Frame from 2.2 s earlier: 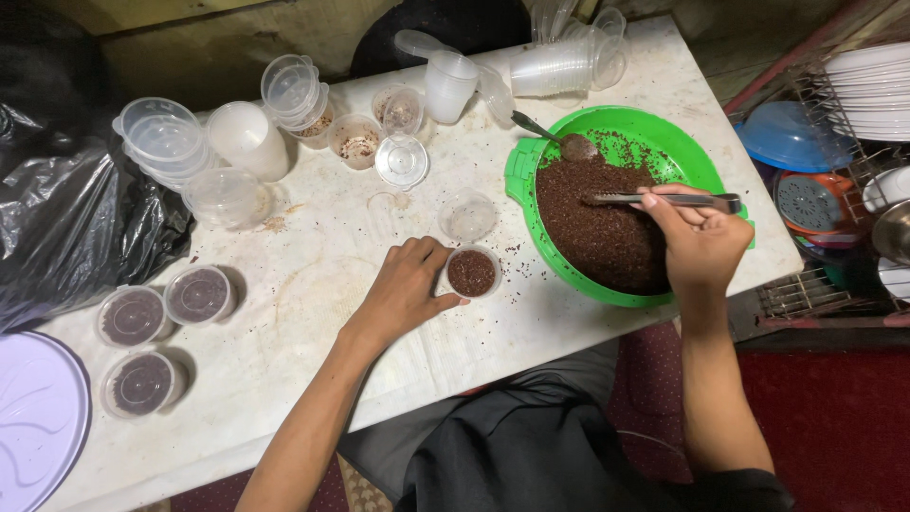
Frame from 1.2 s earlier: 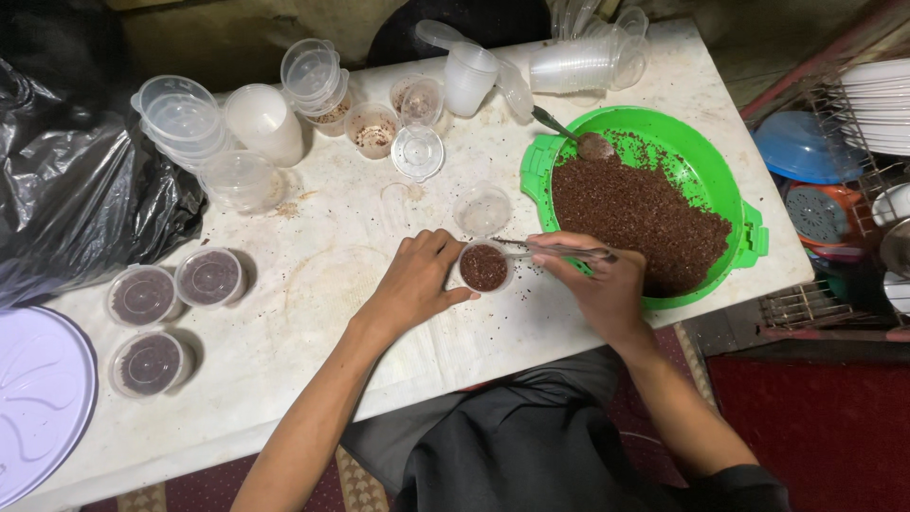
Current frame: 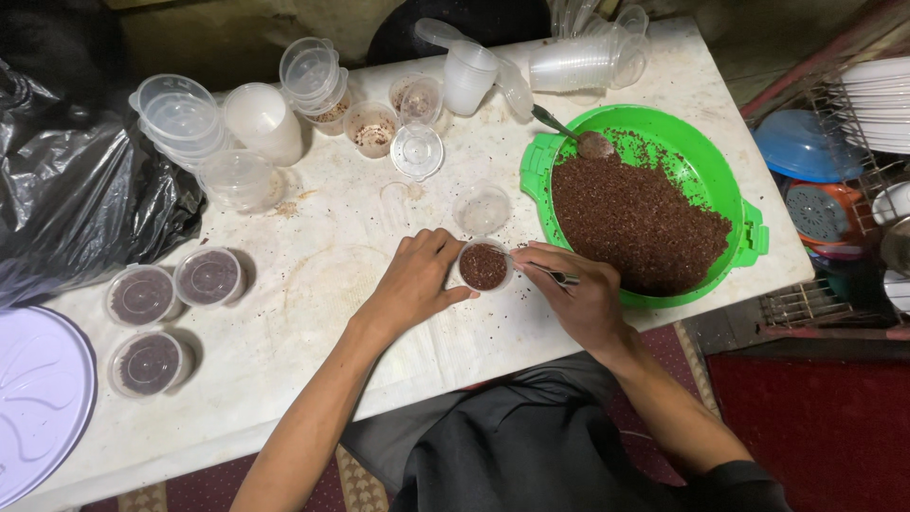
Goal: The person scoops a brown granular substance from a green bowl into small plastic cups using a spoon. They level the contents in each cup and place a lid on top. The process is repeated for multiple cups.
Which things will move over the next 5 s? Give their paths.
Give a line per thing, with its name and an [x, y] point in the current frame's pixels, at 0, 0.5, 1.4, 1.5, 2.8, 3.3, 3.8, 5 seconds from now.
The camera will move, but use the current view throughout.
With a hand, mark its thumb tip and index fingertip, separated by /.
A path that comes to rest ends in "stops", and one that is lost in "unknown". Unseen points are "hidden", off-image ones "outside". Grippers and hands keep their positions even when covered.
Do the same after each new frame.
metal tweezers: [543, 270] [527, 274] [521, 280] [521, 281] [554, 254] [550, 264] [547, 269] [528, 279]
right hand: [525, 262]/[516, 258] [519, 270]/[510, 264] [509, 272]/[500, 273] [509, 277]/[500, 278] [532, 257]/[532, 249] [531, 259]/[526, 254] [532, 264]/[528, 263] [520, 275]/[509, 273]

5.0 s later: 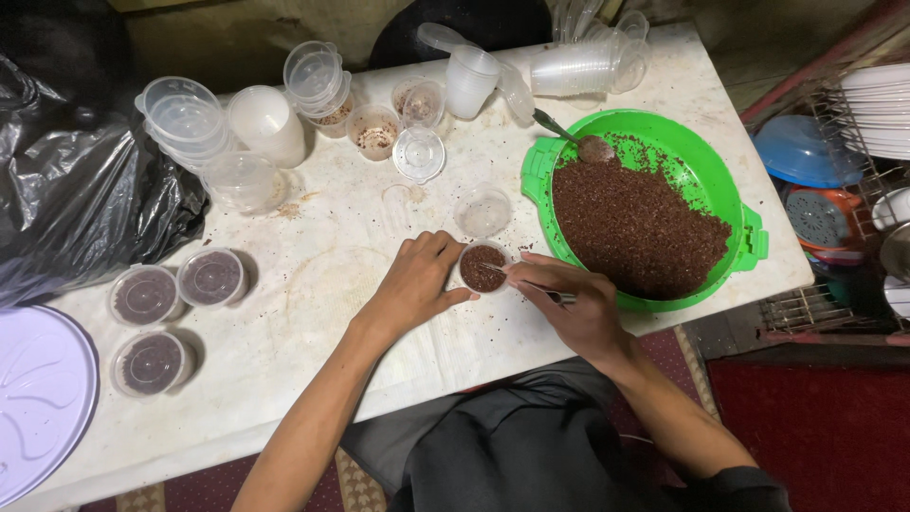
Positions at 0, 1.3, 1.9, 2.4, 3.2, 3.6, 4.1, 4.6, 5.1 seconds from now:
metal tweezers: [529, 282] [659, 227] [617, 227] [652, 217] [550, 268] [562, 263] [551, 268] [549, 268] [544, 264]
right hand: [521, 277]/[510, 275] [639, 227]/[643, 221] [596, 223]/[596, 221] [632, 211]/[633, 217] [533, 274]/[538, 269] [538, 272]/[543, 259] [533, 272]/[536, 269] [532, 274]/[531, 275] [526, 269]/[523, 266]

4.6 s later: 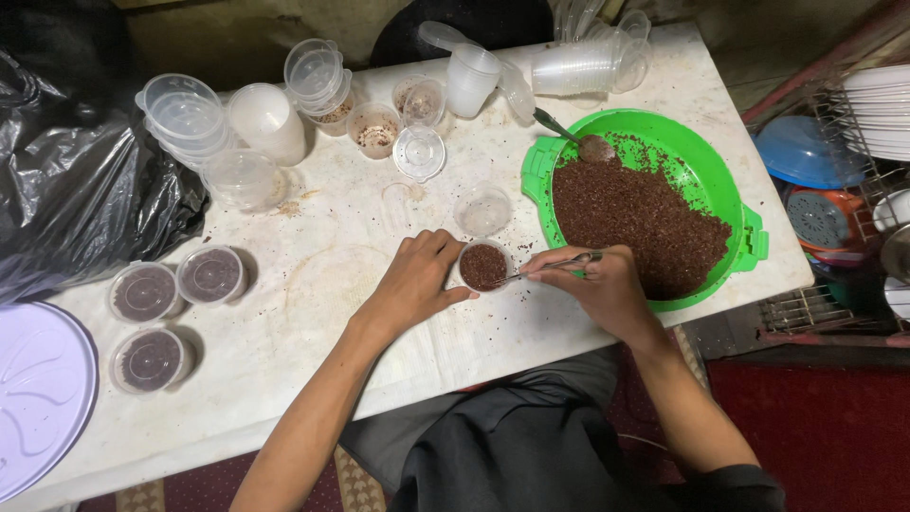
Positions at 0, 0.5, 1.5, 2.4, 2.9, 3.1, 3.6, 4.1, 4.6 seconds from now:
right hand: [531, 273]/[531, 275] [526, 268]/[522, 265] [522, 263]/[518, 263] [522, 268]/[516, 271] [515, 275]/[507, 277] [513, 269]/[508, 270] [510, 265]/[501, 264] [519, 260]/[512, 261] [525, 265]/[518, 268]

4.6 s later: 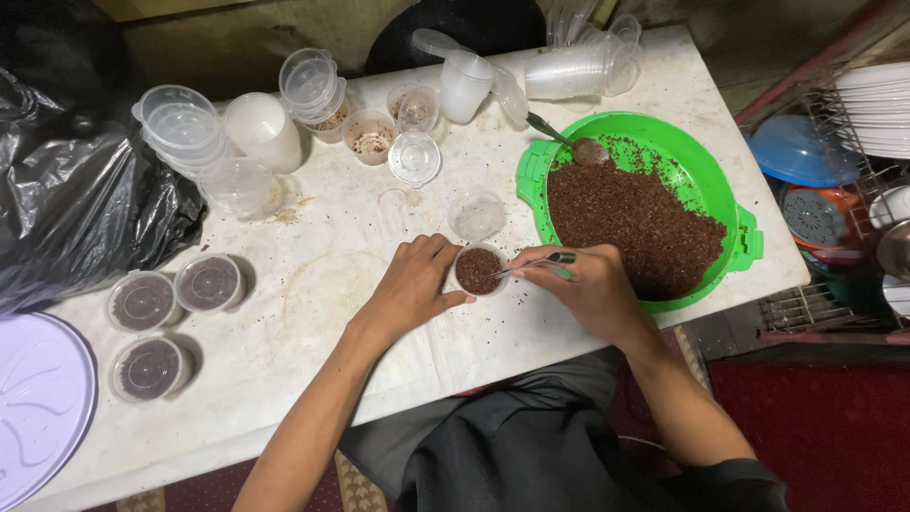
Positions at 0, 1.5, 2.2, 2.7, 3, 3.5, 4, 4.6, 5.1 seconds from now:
metal tweezers: [535, 265] [544, 262] [657, 232] [614, 260] [600, 283] stops
left hand: [464, 299]/[462, 257] [467, 301]/[464, 256] [474, 304]/[467, 258] [477, 310]/[467, 259] [475, 306]/[468, 256] [459, 312]/[455, 261] [453, 318]/[448, 246] [450, 269]/[448, 254] [448, 259]/[447, 259]
right hand: [520, 268]/[513, 271] [523, 264]/[516, 255] [628, 219]/[650, 213] [580, 252]/[602, 242] [569, 299]/[595, 261] [536, 275]/[532, 251] [499, 222]/[477, 223] [485, 266]/[473, 248] [470, 262]/[463, 247]

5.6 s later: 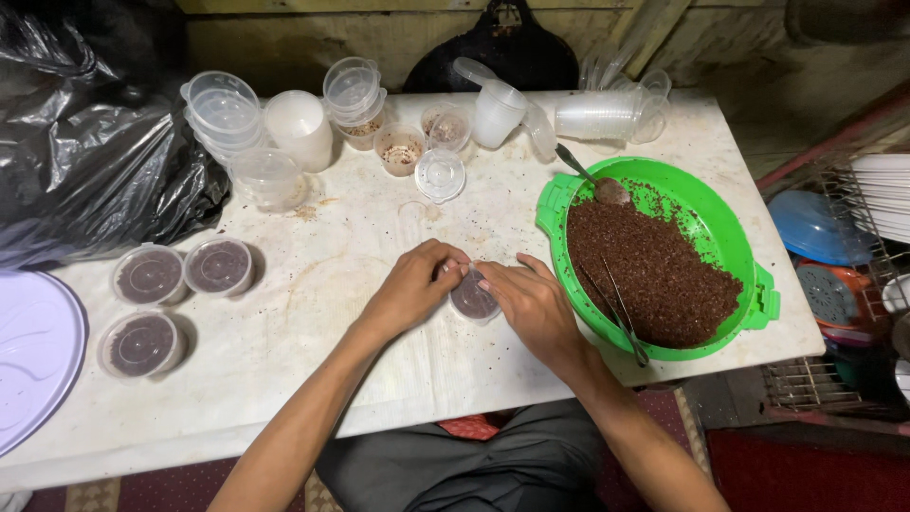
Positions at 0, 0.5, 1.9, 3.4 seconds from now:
small clear plastic cup with hinged lid, filled with brown granules: [475, 294] [471, 296] [459, 278] [458, 280]
left hand: [463, 267]/[465, 265] [463, 268]/[463, 267] [441, 248]/[447, 255] [445, 270]/[455, 257]
right hand: [482, 284]/[472, 265] [479, 283]/[475, 268] [474, 256]/[465, 261] [482, 267]/[468, 247]

